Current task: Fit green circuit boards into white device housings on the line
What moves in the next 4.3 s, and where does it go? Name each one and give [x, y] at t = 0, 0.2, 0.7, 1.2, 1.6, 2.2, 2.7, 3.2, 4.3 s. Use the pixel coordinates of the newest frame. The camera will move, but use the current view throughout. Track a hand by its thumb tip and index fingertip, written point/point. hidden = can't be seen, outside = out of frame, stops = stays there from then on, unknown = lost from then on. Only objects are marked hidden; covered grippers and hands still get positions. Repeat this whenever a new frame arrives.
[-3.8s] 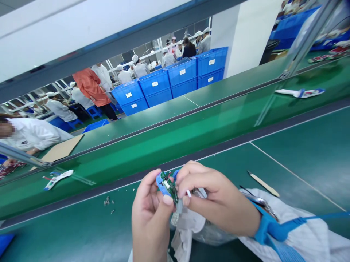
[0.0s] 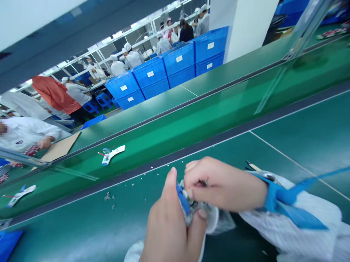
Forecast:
white device housing with green circuit board: [198, 210] [184, 141] hidden hidden hidden hidden hidden hidden hidden
white device housing with green circuit board: [111, 154] [111, 154] [111, 154] [125, 162] [157, 229] [163, 211] [170, 201] [184, 207] [193, 186]
left hand: [196, 209]/[173, 175] [177, 211]/[161, 174] unknown
right hand: [191, 186]/[204, 196] [201, 121]/[199, 127] [136, 148]/[137, 144] [138, 157]/[140, 155] [187, 201]/[177, 191] [174, 171]/[163, 169] [169, 175]/[169, 186] [172, 188]/[184, 207] [178, 164]/[181, 173]

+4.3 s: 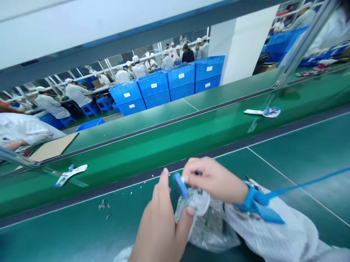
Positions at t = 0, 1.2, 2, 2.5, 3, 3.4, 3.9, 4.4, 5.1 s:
white device housing with green circuit board: [196, 198] hidden [239, 118] stops
white device housing with green circuit board: [69, 175] [95, 170] [108, 180] [192, 211] [211, 199] [192, 199] [196, 217] [197, 215] [208, 213]
right hand: [187, 172]/[190, 181] [100, 172]/[101, 168] [115, 178]/[115, 179] [211, 229]/[184, 236] [218, 218]/[188, 233] [202, 166]/[200, 169] [198, 198]/[204, 212] [206, 190]/[194, 189] [211, 183]/[212, 192]

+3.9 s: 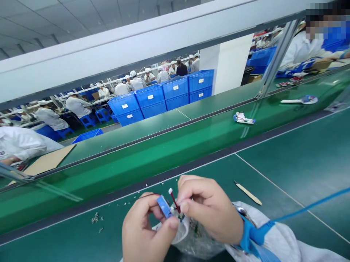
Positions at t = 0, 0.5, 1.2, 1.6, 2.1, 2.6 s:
white device housing with green circuit board: [179, 221] [182, 216] [192, 206] hidden [195, 198] [191, 205]
left hand: [175, 210]/[164, 206] [173, 215]/[163, 203] [179, 209]/[170, 197] [186, 222]/[174, 192] [190, 223]/[179, 194] [187, 218]/[172, 197]
right hand: [176, 200]/[180, 213] [184, 193]/[174, 193] [187, 186]/[187, 194] [185, 202]/[193, 223] [192, 205]/[202, 228] [192, 203]/[199, 226]

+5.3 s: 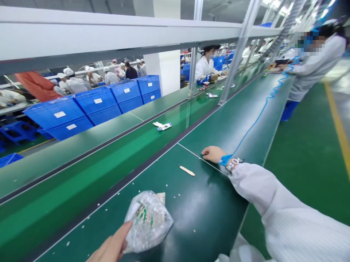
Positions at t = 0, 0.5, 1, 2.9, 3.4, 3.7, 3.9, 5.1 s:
clear plastic bag of small parts: [149, 221] [149, 221] [149, 221] hidden [148, 197] [148, 215] [145, 216] [185, 162]
right hand: [200, 155]/[201, 153] [197, 158]/[197, 155] [191, 156]/[191, 152] [143, 202]/[140, 194] [147, 205]/[145, 195] [153, 214]/[155, 203] [151, 202]/[155, 200] [197, 154]/[196, 156]

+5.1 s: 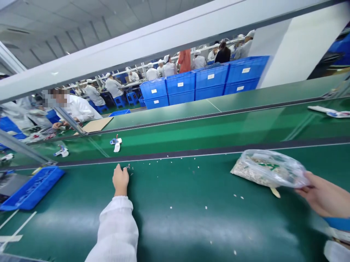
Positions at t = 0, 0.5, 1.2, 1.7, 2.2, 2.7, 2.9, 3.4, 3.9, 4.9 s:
clear plastic bag of small parts: [268, 170] [264, 169] [264, 167] [263, 167] [264, 165] [265, 162] [266, 163] [264, 165] [263, 166] [262, 166]
bunch of small white pieces: [175, 164] [175, 164] [175, 164] [192, 165] [205, 166] [225, 175] [225, 175] [225, 175] [197, 180] [205, 185]
left hand: [127, 166]/[122, 162] [164, 167]/[161, 160] [174, 163]/[172, 156] [184, 167]/[183, 161] [195, 163]/[195, 158] [213, 166]/[215, 162] [231, 160]/[233, 155] [181, 159]/[181, 153] [176, 180]/[171, 171] [192, 188]/[178, 171]
right hand: [298, 172]/[295, 173] [287, 179]/[290, 180] [285, 177]/[288, 178] [283, 173]/[281, 175] [292, 168]/[285, 175] [286, 166]/[284, 167] [287, 166]/[283, 170] [288, 168]/[284, 173] [292, 171]/[287, 174] [288, 170]/[283, 174]

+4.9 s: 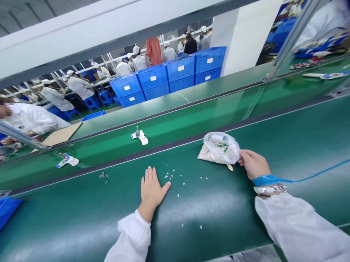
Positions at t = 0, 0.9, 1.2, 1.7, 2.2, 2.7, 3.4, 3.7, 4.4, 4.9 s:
white device housing with green circuit board: [141, 135] [141, 135] [141, 135] [141, 135] [141, 135] [141, 135] [141, 135] [141, 135] [185, 120] [175, 137]
clear plastic bag of small parts: [219, 148] [220, 147] [220, 147] [220, 147] [220, 147] [220, 148] [219, 146] [218, 145] [166, 159] [166, 159]
bunch of small white pieces: [174, 177] [192, 182] [190, 185] [184, 187] [182, 184] [187, 185] stops
left hand: [168, 181]/[155, 168] [192, 203]/[181, 173] [177, 247]/[171, 209] [204, 222]/[189, 193] [184, 181]/[170, 167] [182, 201]/[166, 183] [205, 144]/[207, 134] [203, 141]/[206, 142] [144, 162]/[148, 158] [141, 151]/[146, 146]
right hand: [239, 147]/[236, 152] [245, 150]/[239, 155] [200, 198]/[200, 171] [195, 174]/[188, 158] [234, 164]/[228, 163] [240, 150]/[238, 148] [221, 138]/[223, 140] [221, 131]/[223, 136] [186, 122]/[189, 120] [180, 143]/[172, 146]

